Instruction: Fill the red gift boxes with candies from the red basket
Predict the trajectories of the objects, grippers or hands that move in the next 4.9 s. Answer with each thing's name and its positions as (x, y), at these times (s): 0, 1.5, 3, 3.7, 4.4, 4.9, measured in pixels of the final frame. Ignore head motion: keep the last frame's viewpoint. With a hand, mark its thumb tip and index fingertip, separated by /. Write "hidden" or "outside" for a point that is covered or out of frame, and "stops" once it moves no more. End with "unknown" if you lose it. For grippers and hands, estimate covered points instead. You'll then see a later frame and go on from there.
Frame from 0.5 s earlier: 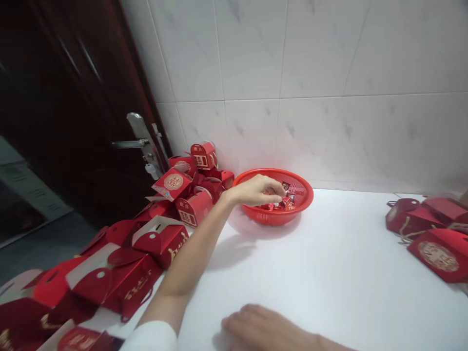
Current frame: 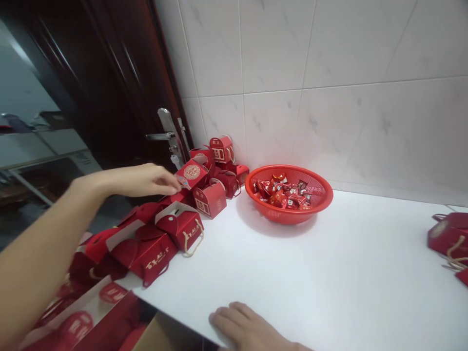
red gift box with red cord handles: (145, 251) (264, 249) (268, 245) stops
left hand: (183, 191)/(177, 194) (271, 218)/(261, 227) (297, 189)/(294, 187) (298, 190)/(296, 190) (295, 184)/(301, 180) (305, 188)/(309, 186)
right hand: outside/(206, 321) (280, 249)/(272, 233) (298, 234)/(292, 254) (294, 232)/(288, 252) (292, 231)/(289, 251) (303, 184)/(303, 187)

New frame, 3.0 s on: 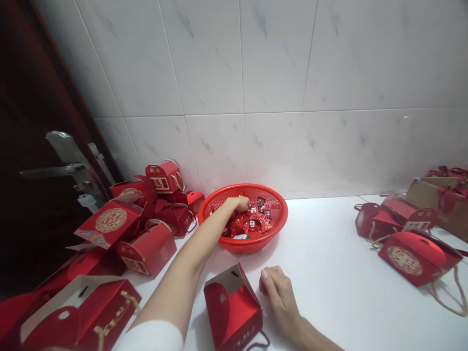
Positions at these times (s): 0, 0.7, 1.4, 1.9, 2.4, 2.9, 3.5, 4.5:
handful of red wrapped candies: hidden hidden (256, 201) (261, 212) (257, 204) stops
left hand: (257, 211)/(255, 209) (258, 211)/(257, 211) (254, 207)/(259, 201) (262, 217)/(266, 212) (255, 206)/(255, 212) (252, 204)/(248, 216) (255, 211)/(251, 227) (256, 209)/(251, 225)
right hand: (265, 270)/(264, 296) (261, 268)/(260, 294) (259, 266)/(260, 292) (259, 214)/(260, 214) (260, 198)/(264, 203) (258, 204)/(259, 212) (264, 200)/(264, 211) (261, 201)/(263, 210)

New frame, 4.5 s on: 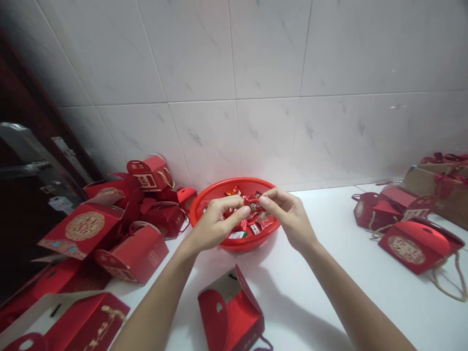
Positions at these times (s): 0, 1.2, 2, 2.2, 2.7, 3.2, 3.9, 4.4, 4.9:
left hand: (254, 206)/(248, 224) (242, 211)/(231, 217) (226, 222)/(233, 220) (237, 219)/(233, 221) (238, 220)/(236, 220) (235, 204)/(233, 209) (240, 204)/(234, 209) (229, 189)/(229, 193) (227, 222)/(226, 216)
right hand: (259, 197)/(261, 207) (254, 206)/(258, 206) (256, 205)/(258, 205) (254, 205)/(257, 206) (256, 203)/(259, 204) (255, 201)/(258, 204) (253, 206)/(253, 204) stops

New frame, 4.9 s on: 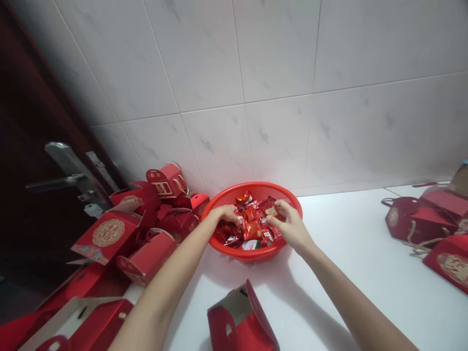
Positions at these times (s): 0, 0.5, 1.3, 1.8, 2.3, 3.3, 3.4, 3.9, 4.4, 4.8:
handful of red wrapped candies: (271, 213) (272, 209) (278, 204) stops
left hand: (239, 228)/(238, 221) (241, 200)/(243, 200) (249, 199)/(246, 189) (261, 192)/(261, 189) (248, 211)/(248, 203) (239, 226)/(251, 219) (242, 221)/(253, 214) (265, 213)/(271, 200) (258, 214)/(260, 211) (236, 242)/(241, 241)
right hand: (266, 215)/(270, 210) (267, 214)/(268, 206) (273, 200)/(273, 205) (277, 200)/(275, 200) (277, 199)/(276, 195) (276, 199)/(278, 204) (276, 199)/(278, 204) (278, 198)/(277, 200) (281, 197)/(279, 201) (280, 197)/(279, 203)

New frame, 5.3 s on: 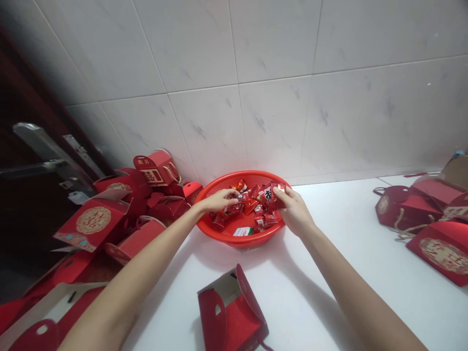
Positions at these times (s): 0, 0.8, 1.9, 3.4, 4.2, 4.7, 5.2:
red gift box with red cord handles: (232, 311) (232, 311) (232, 311) (234, 327) (254, 314) (256, 321) (259, 338)
handful of red wrapped candies: (272, 196) (272, 195) (271, 195) (214, 305) (247, 278) (248, 308) (248, 341)
left hand: (241, 201)/(241, 201) (250, 234)/(260, 230) (252, 209)/(256, 206) (211, 297)/(217, 307) (248, 331)/(234, 303) outside/(237, 308) outside/(231, 324)
right hand: (272, 185)/(272, 191) (272, 186)/(272, 191) (273, 185)/(273, 190) (211, 305)/(248, 284) (242, 268)/(268, 270) unknown

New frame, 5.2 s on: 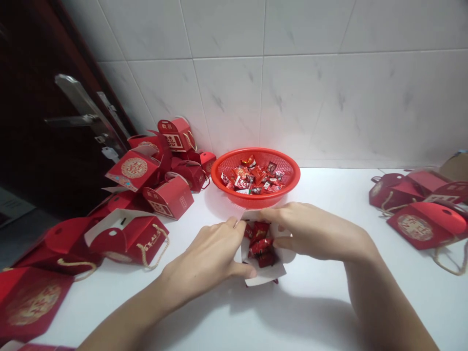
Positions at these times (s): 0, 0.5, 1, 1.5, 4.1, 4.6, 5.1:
red gift box with red cord handles: (263, 252) (263, 242) (261, 230) (258, 231) hidden hidden hidden
left hand: (251, 267)/(243, 245) (254, 255)/(252, 232) (255, 235)/(250, 218) (253, 217)/(253, 198) (234, 229)/(242, 206) (130, 151)/(120, 140) unknown

